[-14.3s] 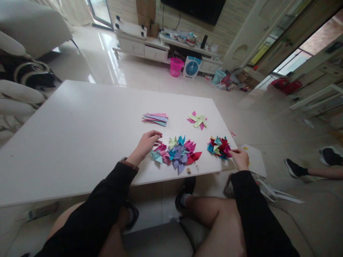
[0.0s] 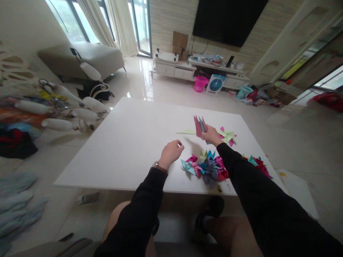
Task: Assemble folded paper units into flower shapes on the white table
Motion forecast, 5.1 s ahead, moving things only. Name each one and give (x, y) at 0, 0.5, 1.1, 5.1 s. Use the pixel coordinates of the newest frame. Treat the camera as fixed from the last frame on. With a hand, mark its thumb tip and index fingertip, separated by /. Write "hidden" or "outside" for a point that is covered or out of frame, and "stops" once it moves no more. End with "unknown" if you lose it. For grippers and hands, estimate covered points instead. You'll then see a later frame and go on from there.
stack of folded paper triangles: (200, 127) (211, 157) (206, 153) hidden
pile of multicolored origami pieces: (207, 167) (207, 167) (203, 167) (189, 146)
green and pink paper pinwheel: (228, 136) (228, 136) (228, 136) (222, 132)
left hand: (182, 147)/(183, 147) (197, 158)/(197, 152) (200, 166)/(206, 162) (180, 146)/(181, 147)
right hand: (203, 133)/(201, 131) (223, 156)/(225, 151) (213, 164)/(214, 157) (212, 136)/(216, 131)

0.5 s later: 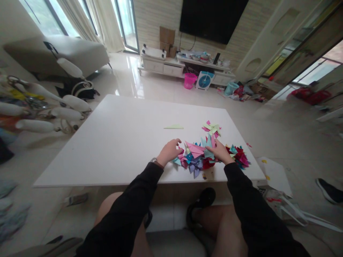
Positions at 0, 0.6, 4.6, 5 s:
pile of multicolored origami pieces: (194, 159) (189, 158) (174, 139) (165, 137)
green and pink paper pinwheel: (212, 129) (212, 129) (208, 126) (178, 123)
left hand: (181, 150)/(182, 144) (185, 157)/(191, 154) (166, 140)/(167, 141) (165, 137)/(166, 137)
right hand: (206, 147)/(209, 143) (198, 155)/(200, 149) (199, 130)/(202, 125) (170, 125)/(170, 124)

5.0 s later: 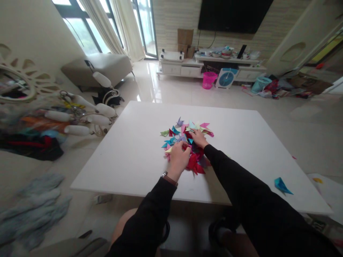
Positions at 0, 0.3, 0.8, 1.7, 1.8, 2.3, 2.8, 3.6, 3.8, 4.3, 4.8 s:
pile of multicolored origami pieces: (185, 146) (157, 143) (160, 145) (147, 139) (146, 140) (146, 140) (146, 140) (132, 140) (130, 141) (132, 140) (132, 140)
green and pink paper pinwheel: (200, 129) (170, 123) hidden hidden hidden hidden hidden hidden hidden hidden hidden
red paper crane: hidden hidden hidden hidden hidden hidden hidden hidden hidden (143, 157) (158, 159)
left hand: (187, 148)/(188, 148) (170, 142)/(171, 141) (204, 170)/(207, 166) (158, 159)/(162, 151) (160, 158)/(162, 149) (189, 171)/(190, 163) (177, 163)/(178, 156) (153, 159)/(155, 151) (151, 156)/(151, 150) (170, 161)/(169, 157) (143, 155)/(147, 153)
right hand: (190, 132)/(190, 130) (156, 128)/(158, 126) (208, 130)/(206, 128) unknown

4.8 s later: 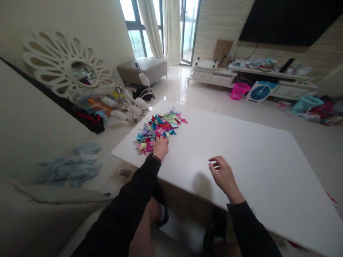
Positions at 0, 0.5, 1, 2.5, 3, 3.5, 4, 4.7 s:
red paper crane: (176, 151) (191, 156) (222, 168) (207, 170) (206, 172) (212, 175) stops
pink paper crane: hidden hidden (158, 147) (158, 147) (158, 147) (172, 146) (188, 146) (222, 178)
left hand: (165, 145)/(168, 144) (190, 151)/(192, 149) (219, 160)/(219, 156) (197, 163)/(201, 163) (193, 158)/(194, 157) (168, 150)/(161, 149) (184, 146)/(185, 146) (217, 173)/(217, 164)
right hand: (210, 164)/(208, 163) (219, 164)/(217, 165) (223, 165)/(223, 168) (209, 171)/(205, 171) (206, 172)/(207, 170) (216, 167)/(216, 165) (222, 164)/(220, 164) (219, 170)/(214, 164)

